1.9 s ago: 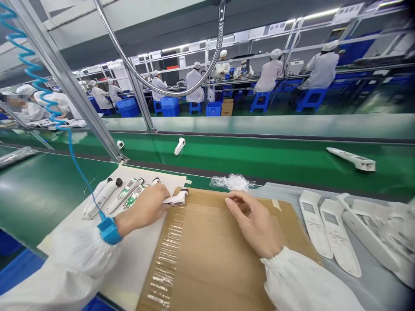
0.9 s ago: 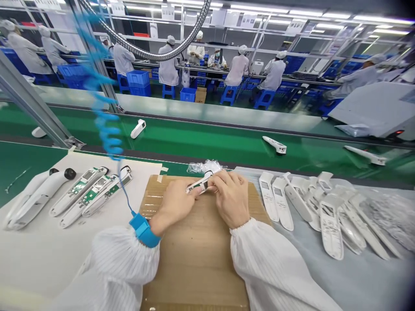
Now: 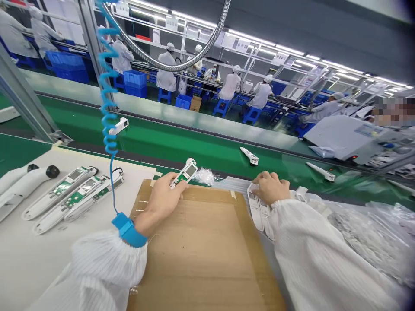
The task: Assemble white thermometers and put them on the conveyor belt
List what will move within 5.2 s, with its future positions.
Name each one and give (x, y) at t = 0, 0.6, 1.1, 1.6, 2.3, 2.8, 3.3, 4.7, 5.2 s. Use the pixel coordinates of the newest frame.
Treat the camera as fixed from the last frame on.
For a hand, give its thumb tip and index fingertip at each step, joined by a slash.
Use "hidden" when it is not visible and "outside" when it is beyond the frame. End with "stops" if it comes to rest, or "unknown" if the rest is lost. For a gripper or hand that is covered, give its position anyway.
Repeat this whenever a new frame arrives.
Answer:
white thermometer body: (185, 173) (188, 190) (205, 215) (228, 209) (222, 198) (178, 139) (114, 135) stops
white thermometer body: (250, 155) (250, 155) (250, 155) (250, 155) (250, 155) (250, 155) hidden (180, 184) (189, 188)
white thermometer cover: (255, 206) (199, 196) (205, 199) hidden hidden hidden hidden hidden hidden
left hand: (186, 181)/(186, 185) (189, 176)/(191, 181) (200, 195)/(202, 184) (204, 215)/(202, 203) (207, 202)/(203, 184) (172, 141)/(166, 139) unknown
right hand: (256, 190)/(253, 186) (208, 184)/(206, 184) (209, 190)/(205, 181) (227, 185)/(222, 193) (213, 181)/(202, 185) (225, 177)/(216, 180) (227, 177)/(219, 182) (213, 175)/(213, 178) (269, 190)/(270, 190)

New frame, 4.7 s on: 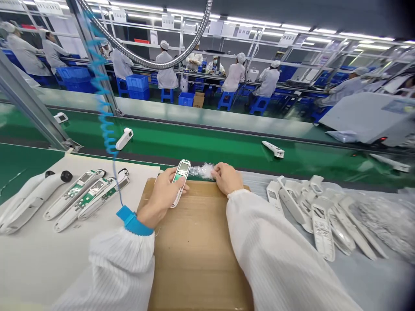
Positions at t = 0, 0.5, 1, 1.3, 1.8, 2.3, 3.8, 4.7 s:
white thermometer body: (180, 180) (184, 183) (195, 169) (201, 181) (210, 179) (226, 201) (96, 130) (96, 130)
white thermometer body: (274, 149) (274, 149) (274, 149) (274, 149) (274, 149) (274, 149) (224, 135) (189, 179)
white thermometer cover: (274, 196) (278, 203) (229, 194) (207, 187) (215, 182) hidden hidden hidden
left hand: (187, 176)/(185, 170) (197, 175)/(200, 174) (197, 176)/(195, 164) (201, 188)/(202, 178) (211, 187)/(208, 178) (224, 224)/(220, 204) (232, 132)/(226, 132) (185, 187)/(187, 180)
right hand: (216, 169)/(216, 172) (277, 181)/(279, 181) (230, 171)/(233, 179) (208, 181)/(206, 185) (216, 183)/(211, 173) (229, 175)/(224, 188) (220, 175)/(218, 175) (209, 181)/(205, 179)

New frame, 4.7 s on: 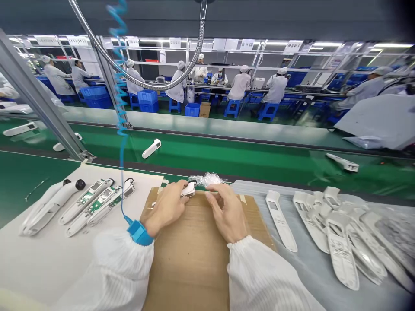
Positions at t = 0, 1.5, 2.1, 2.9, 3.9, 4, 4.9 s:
white thermometer body: (188, 189) (180, 180) (164, 180) (192, 185) (196, 191) (196, 190) (151, 146)
white thermometer cover: (281, 220) (281, 220) (249, 209) (205, 194) hidden hidden hidden
left hand: (186, 197)/(189, 190) (184, 190)/(188, 179) (180, 177)/(183, 177) (200, 195)/(201, 184) (210, 199)/(211, 186) (206, 200)/(206, 186) (126, 191)/(119, 188)
right hand: (209, 192)/(205, 189) (194, 180)/(194, 186) unknown

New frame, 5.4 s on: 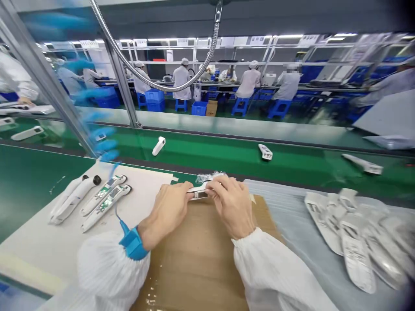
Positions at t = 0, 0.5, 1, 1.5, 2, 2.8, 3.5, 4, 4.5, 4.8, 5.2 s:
white thermometer body: (198, 192) (196, 180) (197, 179) (204, 179) (209, 185) (228, 213) (209, 193) (180, 142) (165, 145) stops
white thermometer body: (265, 152) (265, 152) (265, 152) (265, 152) (265, 152) (265, 152) (265, 152) (265, 152) (220, 144) (216, 172) (213, 187)
white thermometer cover: hidden (325, 219) (340, 212) (275, 184) (217, 185) hidden hidden hidden hidden hidden hidden
left hand: (189, 193)/(192, 192) (195, 182)/(197, 185) (204, 184)/(200, 189) (201, 180)/(205, 178) (210, 191)/(210, 183) (219, 219)/(213, 214) (208, 203)/(204, 188) (185, 143)/(179, 144) (205, 147)/(200, 141) (204, 175)/(201, 164) (207, 196)/(210, 199)
right hand: (210, 188)/(207, 188) (227, 178)/(226, 179) (345, 219)/(323, 211) (290, 172)/(289, 171) (220, 186)/(215, 181) (245, 185)/(233, 196) (226, 181)/(214, 190) (230, 180)/(221, 185) (225, 188)/(221, 180) (230, 185)/(224, 183) (221, 188)/(218, 190)

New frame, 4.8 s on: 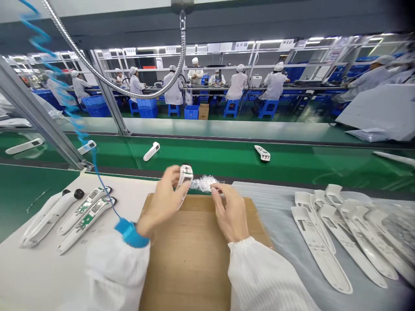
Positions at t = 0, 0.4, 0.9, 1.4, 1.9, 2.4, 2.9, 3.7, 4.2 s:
white thermometer body: (184, 181) (187, 195) (160, 187) (173, 196) (187, 194) (208, 208) (183, 199) (150, 147) (112, 152)
white thermometer body: (263, 153) (263, 153) (263, 153) (263, 153) (263, 153) (263, 153) (263, 153) (263, 153) (199, 141)
white thermometer cover: (320, 248) (320, 248) (320, 248) (314, 236) (204, 198) hidden hidden hidden hidden
left hand: (187, 182)/(184, 170) (191, 203)/(195, 205) (178, 185)/(180, 199) (190, 190)/(195, 203) (197, 201)/(197, 189) (213, 223)/(212, 211) (203, 205)/(198, 187) (166, 155)/(163, 155) (206, 148)/(201, 150)
right hand: (214, 190)/(209, 188) (206, 194)/(204, 195) (220, 180)/(221, 180) (313, 204)/(313, 205) (205, 193)/(202, 189) (230, 185)/(215, 193) (207, 191)/(195, 192) (209, 189)/(208, 188) (210, 188)/(206, 189)

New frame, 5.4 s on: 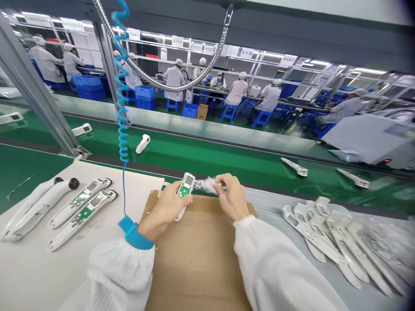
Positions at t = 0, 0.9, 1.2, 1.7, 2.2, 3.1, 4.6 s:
white thermometer body: (184, 192) (213, 188) (213, 195) (217, 194) (223, 207) (164, 146) (140, 147)
white thermometer body: (294, 167) (294, 167) (294, 167) (294, 167) (294, 167) (294, 167) (214, 199)
white thermometer cover: (313, 235) (261, 198) (219, 202) (217, 203) hidden hidden hidden
left hand: (194, 195)/(193, 191) (204, 191)/(204, 186) (207, 202)/(206, 188) (206, 203)/(209, 192) (216, 217)/(205, 209) (166, 157)/(164, 151) (208, 203)/(210, 207)
right hand: (214, 187)/(212, 190) (275, 190)/(276, 194) (217, 204)/(211, 193) (218, 198)/(211, 191) (229, 188)/(221, 196) (213, 196)/(211, 192) (231, 194)/(226, 189)

